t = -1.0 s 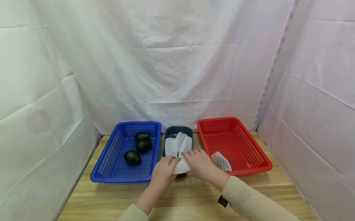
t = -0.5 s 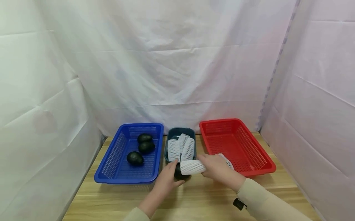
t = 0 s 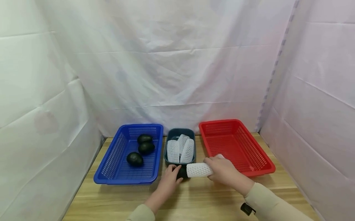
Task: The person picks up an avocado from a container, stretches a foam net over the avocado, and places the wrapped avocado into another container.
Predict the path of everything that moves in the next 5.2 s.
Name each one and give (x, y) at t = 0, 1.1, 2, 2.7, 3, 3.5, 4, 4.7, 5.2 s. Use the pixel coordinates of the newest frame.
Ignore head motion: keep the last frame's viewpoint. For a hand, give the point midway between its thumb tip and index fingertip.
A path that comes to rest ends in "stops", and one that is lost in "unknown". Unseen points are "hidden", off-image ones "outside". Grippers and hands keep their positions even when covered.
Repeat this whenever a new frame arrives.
white foam net: (199, 170) (204, 167) (202, 167) (194, 169) (193, 169) (192, 168) (192, 170) (189, 171) (184, 173)
left hand: (182, 173) (181, 173) (173, 167) (178, 167) (180, 167) (181, 166) (184, 168) (184, 170) (179, 164)
right hand: (207, 173) (210, 171) (207, 171) (197, 173) (194, 172) (189, 170) (188, 171) (184, 173) (181, 174)

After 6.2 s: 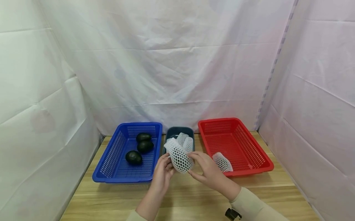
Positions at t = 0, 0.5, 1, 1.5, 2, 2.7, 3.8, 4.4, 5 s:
dark green avocado: (181, 160) (197, 162) (224, 155) (238, 154) (243, 159) (245, 161) (249, 162) stops
white foam net: (179, 157) (193, 159) (220, 153) (236, 151) (240, 155) (243, 158) (247, 159) stops
left hand: (169, 156) (188, 163) (210, 172) (227, 178) (227, 178) (226, 177) (194, 173) (155, 165) (135, 158)
right hand: (187, 165) (195, 164) (224, 154) (240, 152) (246, 159) (247, 159) (223, 156) (204, 158) (189, 161)

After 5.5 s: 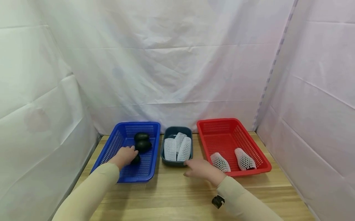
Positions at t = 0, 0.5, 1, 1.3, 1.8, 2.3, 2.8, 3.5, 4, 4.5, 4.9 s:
dark green avocado: (134, 158) (133, 162) (139, 155) (145, 153) (161, 156) (172, 164) (178, 171) (178, 173) stops
left hand: (132, 157) (132, 160) (138, 158) (146, 154) (163, 157) (173, 164) (177, 170) (172, 172) (172, 172) (171, 171) (175, 170)
right hand: (185, 172) (185, 174) (185, 172) (182, 167) (178, 163) (183, 166) (185, 172) (184, 174) (184, 175) (185, 174) (184, 166)

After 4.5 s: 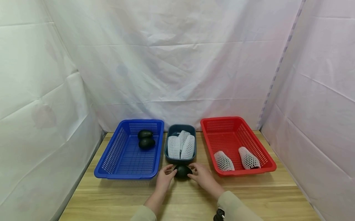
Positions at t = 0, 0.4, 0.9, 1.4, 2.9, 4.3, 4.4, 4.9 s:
white foam net: (188, 147) (188, 147) (188, 144) (189, 144) (183, 150) (187, 154) (189, 154) (198, 159)
left hand: (175, 169) (179, 168) (180, 169) (180, 168) (172, 152) (185, 156) (185, 157) (180, 167)
right hand: (188, 172) (187, 164) (185, 158) (184, 155) (182, 163) (186, 154) (188, 155) (201, 162)

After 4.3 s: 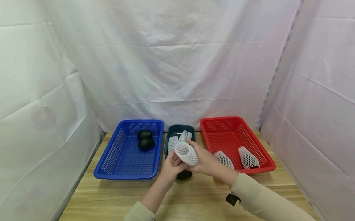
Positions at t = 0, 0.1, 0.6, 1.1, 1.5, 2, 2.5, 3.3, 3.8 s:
dark green avocado: (184, 174) (184, 174) (183, 172) (183, 173) (184, 171) (181, 164) (176, 159) (179, 160) (182, 161)
white foam net: (187, 153) (189, 153) (198, 159) (199, 162) (200, 160) (202, 160) (201, 159) (195, 160) (190, 160)
left hand: (185, 156) (184, 157) (180, 167) (178, 169) (181, 169) (177, 162) (170, 157) (174, 158) (177, 160)
right hand: (186, 154) (187, 154) (201, 162) (203, 164) (204, 163) (206, 163) (205, 162) (198, 163) (193, 164)

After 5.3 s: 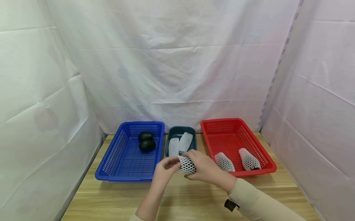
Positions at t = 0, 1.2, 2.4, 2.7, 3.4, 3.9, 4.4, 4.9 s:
dark green avocado: (187, 165) (178, 167) (177, 159) (183, 154) (213, 154) (232, 148) (233, 146) (234, 152)
white foam net: (187, 165) (176, 163) (175, 155) (180, 152) (207, 155) (226, 149) (227, 148) (228, 153)
left hand: (179, 162) (173, 153) (168, 150) (172, 152) (196, 166) (197, 170) stops
right hand: (183, 168) (177, 175) (181, 168) (186, 158) (211, 156) (229, 150) (233, 149) (232, 155)

